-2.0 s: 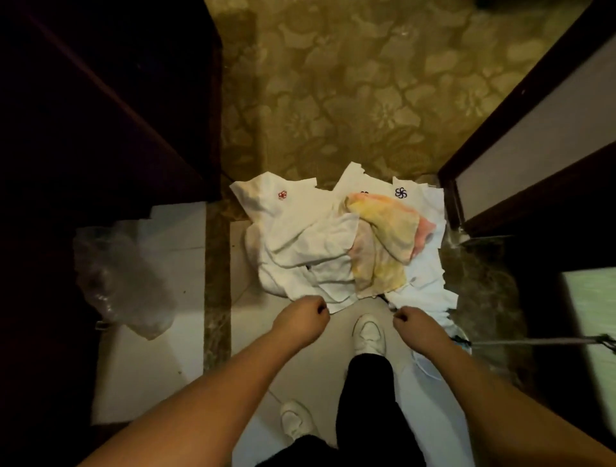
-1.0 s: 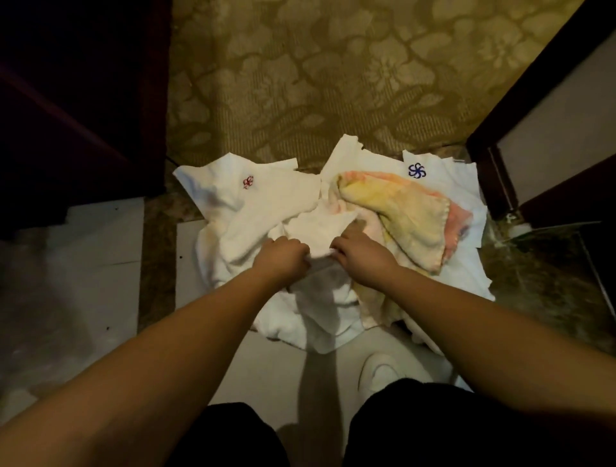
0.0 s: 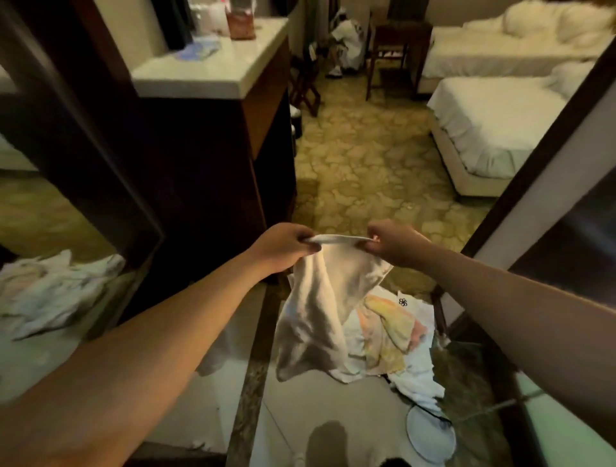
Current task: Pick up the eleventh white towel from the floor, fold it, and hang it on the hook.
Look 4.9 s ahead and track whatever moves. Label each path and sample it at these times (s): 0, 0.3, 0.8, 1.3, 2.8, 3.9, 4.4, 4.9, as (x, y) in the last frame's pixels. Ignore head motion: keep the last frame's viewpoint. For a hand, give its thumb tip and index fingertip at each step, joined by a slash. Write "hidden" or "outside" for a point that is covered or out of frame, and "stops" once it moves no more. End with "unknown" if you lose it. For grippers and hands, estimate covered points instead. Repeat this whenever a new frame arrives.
white towel with red flower emblem: (321, 299) (301, 350) outside hidden hidden hidden hidden hidden
left hand: (320, 247)/(315, 252) (277, 306)/(278, 307) unknown
right hand: (356, 241)/(372, 244) (324, 274)/(339, 277) unknown

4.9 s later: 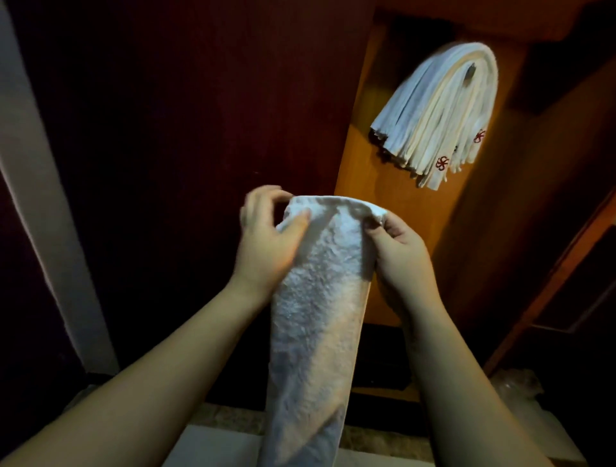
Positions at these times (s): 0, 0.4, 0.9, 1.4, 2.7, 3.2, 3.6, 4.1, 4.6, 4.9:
white towel with red flower emblem: (318, 327) (330, 327) (371, 308) (365, 316) (402, 343) (397, 343) (357, 334) (358, 367) (357, 360) (361, 387)
left hand: (307, 210)/(294, 195) (310, 242)/(301, 238) (335, 207)/(335, 192) (337, 198)/(350, 203) (362, 279)/(361, 256) (338, 248)/(336, 244) (339, 248)/(348, 251) (356, 276)/(368, 282) (374, 271)/(389, 273) (403, 279)/(384, 261)
right hand: (360, 215)/(349, 208) (385, 218)/(370, 209) (447, 217)/(436, 208) (443, 226)/(430, 220) (420, 237)/(403, 244) (445, 247)/(420, 249) (422, 246)/(401, 252) (398, 273)/(377, 284) (390, 279)/(368, 278) (405, 270)/(367, 261)

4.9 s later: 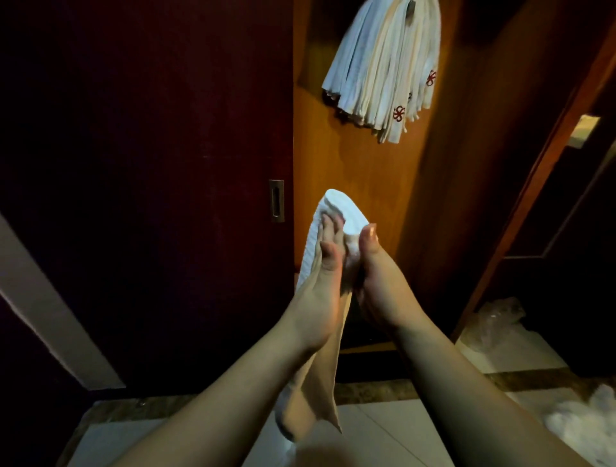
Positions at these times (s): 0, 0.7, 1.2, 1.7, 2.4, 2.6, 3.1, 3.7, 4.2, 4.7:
white towel with red flower emblem: (327, 351) (343, 316) (308, 275) (296, 263) (301, 264) (301, 262) (309, 261) (308, 268) (302, 294) (296, 313)
left hand: (345, 237)/(340, 223) (330, 240)/(339, 220) (310, 162)/(320, 162) (295, 138)/(307, 134) (288, 128)/(294, 124) (294, 128)/(299, 126) (292, 118)/(292, 115) (293, 121)/(311, 128) (285, 148)/(288, 158) (267, 191)/(267, 203)
right hand: (349, 227)/(318, 227) (344, 193)/(324, 196) (351, 261)/(319, 262) (324, 273)/(310, 274) (332, 277)/(332, 272) (330, 282)/(315, 273) (350, 257)/(328, 262) (318, 317)/(306, 292) (316, 309)/(298, 302) (306, 322)/(284, 311)

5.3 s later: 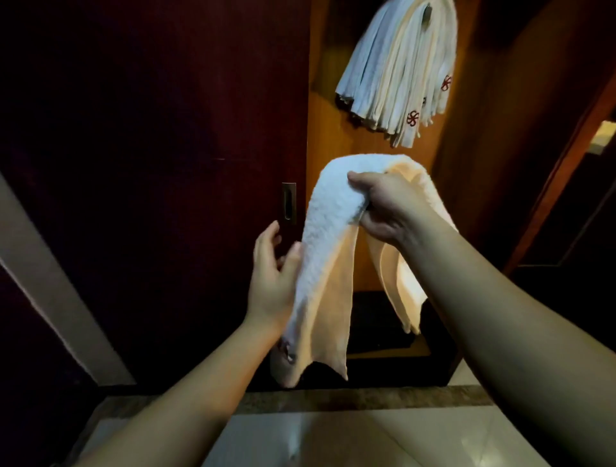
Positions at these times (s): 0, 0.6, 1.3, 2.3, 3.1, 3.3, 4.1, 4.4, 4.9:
white towel with red flower emblem: (337, 212) (359, 171) (381, 190) (364, 200) (361, 207) (368, 209) (420, 182) (399, 136) (389, 36)
left hand: (297, 239)/(279, 220) (310, 260)/(318, 253) (233, 267)/(238, 260) (212, 232)/(214, 220) (215, 276)/(242, 265) (234, 275)/(252, 274) (302, 289)/(303, 290) (320, 260)/(322, 262) (367, 111)/(388, 116)
right hand: (341, 179)/(334, 182) (368, 129)/(377, 139) (425, 139)/(431, 152) (442, 168)/(434, 173) (437, 176)/(416, 178) (442, 174)/(424, 177) (478, 139)/(454, 150) (431, 85)/(424, 99) (377, 24)/(368, 55)

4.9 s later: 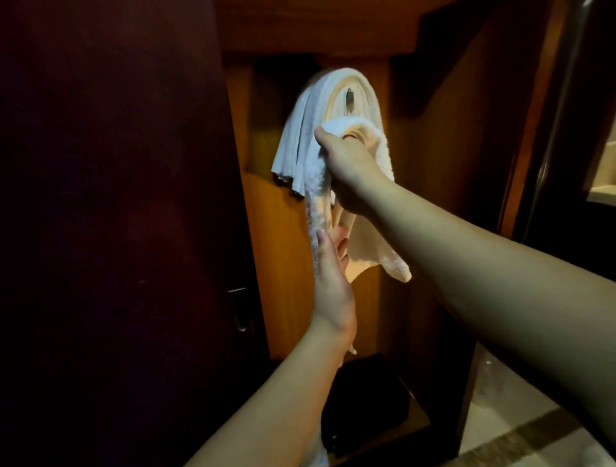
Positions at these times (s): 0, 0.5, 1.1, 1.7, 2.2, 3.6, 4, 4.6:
white towel with red flower emblem: (332, 140) (341, 126) (360, 104) (324, 53) (317, 65) (321, 73) (324, 71) (339, 68)
left hand: (327, 232)/(349, 223) (319, 177)/(327, 187) (335, 100)/(345, 110) (298, 34)/(321, 54) (282, 44)/(300, 57) (279, 137)/(285, 140) (289, 162)/(292, 169) (301, 185)/(305, 188)
right hand: (314, 127)/(309, 157) (346, 76)/(349, 98) (409, 83)/(402, 97) (375, 38)/(372, 50) (368, 42)/(354, 63) (376, 119)/(371, 121) (375, 150)/(373, 159) (399, 160)/(398, 169)

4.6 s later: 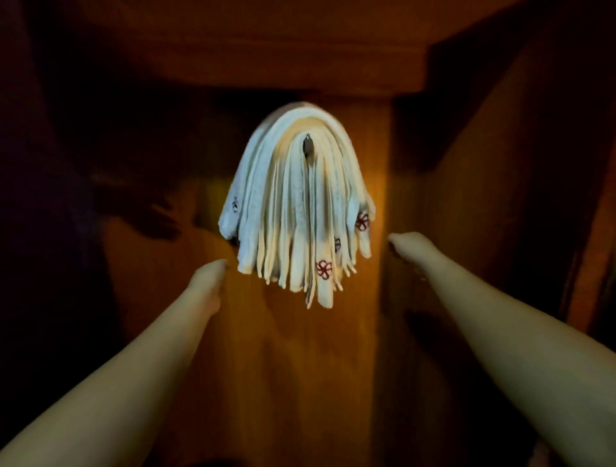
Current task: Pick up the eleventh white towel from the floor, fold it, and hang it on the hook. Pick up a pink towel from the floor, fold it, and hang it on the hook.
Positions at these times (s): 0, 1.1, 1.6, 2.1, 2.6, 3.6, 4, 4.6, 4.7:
left hand: (228, 266)/(237, 270) outside outside outside outside outside unknown
right hand: (386, 240)/(385, 252) outside unknown

